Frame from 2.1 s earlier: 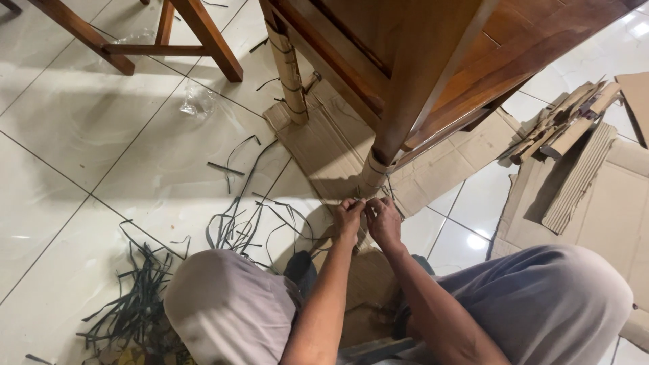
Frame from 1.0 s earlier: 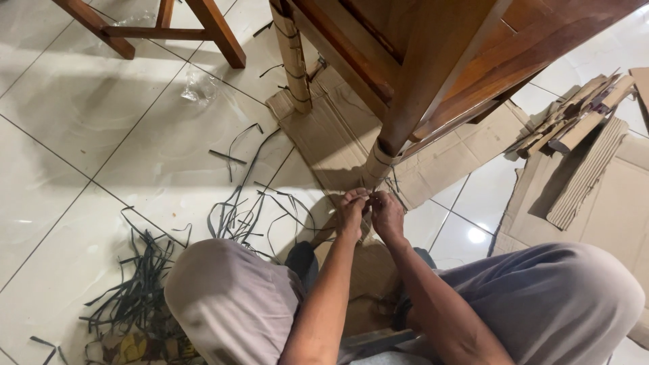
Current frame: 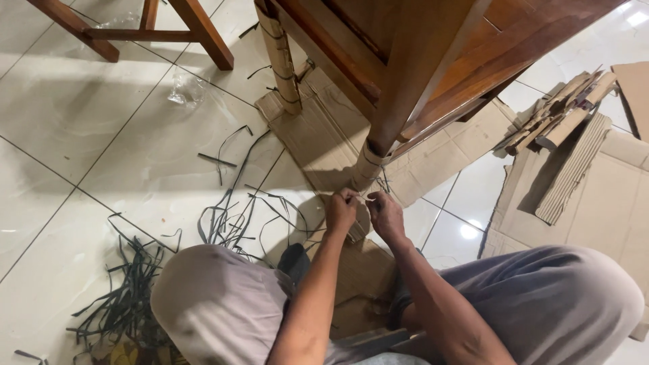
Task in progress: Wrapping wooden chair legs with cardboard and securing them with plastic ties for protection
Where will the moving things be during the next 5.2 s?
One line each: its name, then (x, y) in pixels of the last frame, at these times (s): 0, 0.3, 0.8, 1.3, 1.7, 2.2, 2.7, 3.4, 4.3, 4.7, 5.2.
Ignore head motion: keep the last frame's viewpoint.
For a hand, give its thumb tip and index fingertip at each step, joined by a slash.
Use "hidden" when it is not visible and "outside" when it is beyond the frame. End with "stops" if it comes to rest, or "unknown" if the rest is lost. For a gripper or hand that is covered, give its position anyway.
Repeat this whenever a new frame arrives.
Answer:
thin black plastic tie: (361, 198) (362, 190) (370, 186) (368, 187) (364, 184) stops
left hand: (355, 199)/(359, 196) (350, 189)/(348, 192) (360, 203)/(364, 204) (354, 197)/(356, 197) (351, 182)/(351, 184) (351, 181)/(351, 183) (356, 195)/(363, 190) (351, 181)/(359, 184) (361, 186)/(361, 189) stops
right hand: (368, 203)/(368, 198) (378, 195)/(378, 199) (384, 184)/(388, 184) (387, 186)/(390, 187) (385, 190)/(378, 187) (377, 188)/(373, 187) (370, 194)/(365, 182) (365, 188)/(367, 188) (365, 188)/(369, 185) stops

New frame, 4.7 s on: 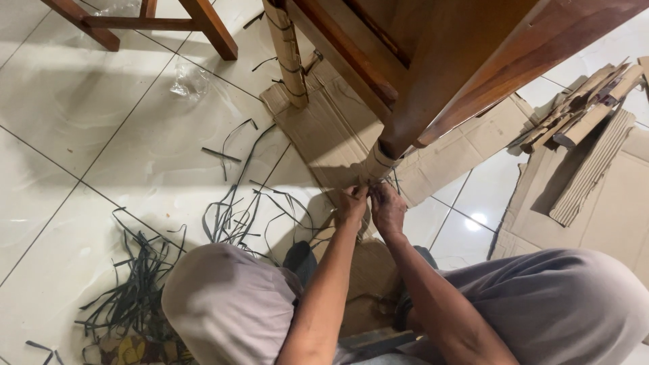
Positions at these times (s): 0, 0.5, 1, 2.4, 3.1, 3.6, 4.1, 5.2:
glossy wooden chair with carved back: (422, 61) (422, 61) (422, 61) (422, 61) (422, 61) (422, 61) (422, 61) (431, 47)
flat creased cardboard sheet: (392, 147) (392, 147) (392, 147) (392, 147) (392, 147) (392, 147) (392, 147) (410, 183)
left hand: (365, 187)/(365, 189) (365, 189)/(367, 192) (363, 189)/(365, 192) (363, 192)/(364, 189) (359, 189)/(358, 190) (353, 184)/(356, 182) (350, 181)/(350, 180) (440, 165)/(352, 116)
right hand: (371, 192)/(374, 191) (370, 193)/(375, 189) (370, 195)/(369, 190) (368, 195)/(368, 190) (372, 191)/(374, 191) (372, 194)/(372, 194) (377, 196)/(377, 195) (603, 49)/(556, 50)

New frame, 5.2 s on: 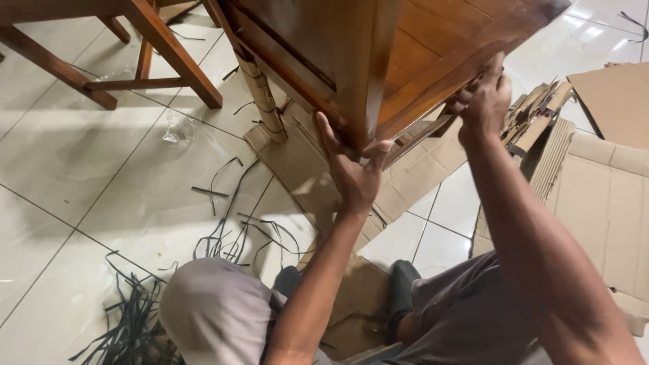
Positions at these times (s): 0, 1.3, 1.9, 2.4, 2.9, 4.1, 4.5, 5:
glossy wooden chair with carved back: (380, 66) (357, 64) (368, 74) stops
left hand: (387, 146)/(322, 117) (290, 111)/(269, 101) (276, 156)/(265, 150) (313, 226)/(314, 225) (323, 252)/(325, 250) (394, 245)/(399, 243) (404, 251)/(409, 251) (427, 250)/(430, 250)
right hand: (504, 60)/(479, 64) (411, 102)/(420, 115) (389, 196)/(389, 202) (348, 243)/(346, 239) (344, 253)/(343, 248) (392, 259)/(390, 256) (401, 264)/(401, 263) (424, 263)/(421, 262)

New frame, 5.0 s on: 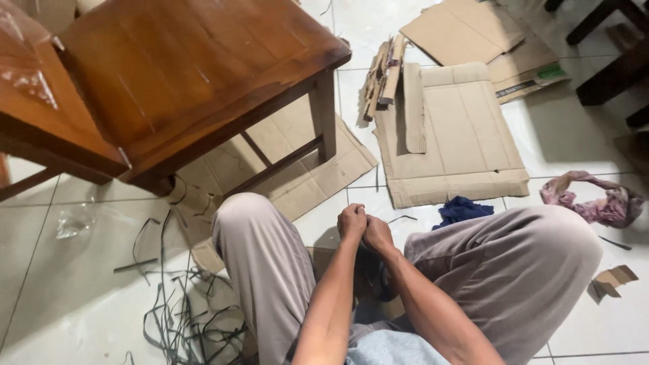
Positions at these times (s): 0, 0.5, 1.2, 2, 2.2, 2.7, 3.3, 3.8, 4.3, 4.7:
folded cardboard strip: (375, 84) (375, 84) (375, 84) (375, 84) (389, 69) (376, 112) (360, 159) (318, 182) (281, 192) (274, 173)
left hand: (360, 210)/(364, 208) (365, 207)/(367, 209) (366, 163)/(363, 156) (369, 174)/(360, 161) (367, 174)/(358, 160) (364, 152)/(359, 159) (342, 176)/(339, 186) (300, 188)/(302, 197) (253, 200)/(252, 204) (276, 183)/(275, 193)
right hand: (360, 223)/(360, 223) (368, 218)/(367, 219) (387, 163)/(386, 161) (381, 122)/(383, 108) (381, 122)/(387, 102) (369, 183)/(370, 164) (370, 184)/(368, 170) (341, 183)/(336, 169) (301, 177)/(300, 170) (302, 164)/(295, 152)

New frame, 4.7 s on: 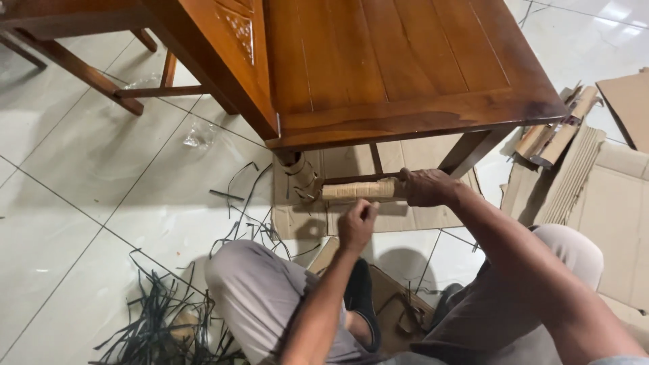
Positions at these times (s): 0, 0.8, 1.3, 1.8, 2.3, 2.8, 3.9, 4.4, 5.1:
left hand: (376, 205)/(370, 212) (366, 194)/(355, 196) (361, 194)/(352, 201) (361, 193)/(356, 200) (368, 202)/(359, 200) (368, 194)/(363, 179) (360, 193)/(353, 182) (356, 190)/(353, 179) (353, 192)/(352, 177)
right hand: (409, 198)/(406, 181) (398, 200)/(399, 181) (397, 193)/(397, 176) (393, 190)/(391, 170) (390, 187)/(391, 168) (398, 189)/(395, 166) (402, 189)/(402, 171) (396, 189)/(397, 171) (393, 193)/(398, 172)

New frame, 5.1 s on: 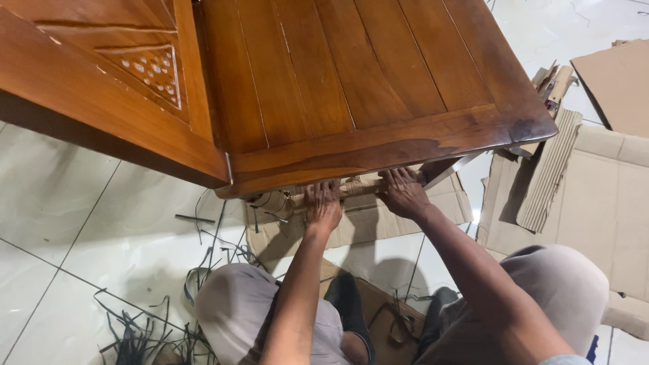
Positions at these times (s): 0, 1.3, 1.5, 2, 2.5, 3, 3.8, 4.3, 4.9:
curled black plastic tie: (398, 322) (398, 322) (398, 322) (398, 322) (398, 322) (402, 320) (404, 288) (406, 254) (420, 245)
left hand: (337, 198)/(335, 181) (348, 193)/(339, 188) (351, 189)/(338, 191) (355, 184)/(340, 174) (376, 224)/(376, 204) (370, 239)/(370, 232) (385, 254)/(386, 253) (373, 252)/(373, 247) (381, 277)/(381, 277)
right hand: (379, 195)/(383, 172) (370, 194)/(376, 179) (369, 195)/(374, 183) (375, 202)/(375, 173) (419, 244)/(415, 238) (386, 280)/(394, 275) (394, 228)/(394, 229) (418, 222)/(418, 226) (409, 247)/(405, 230)

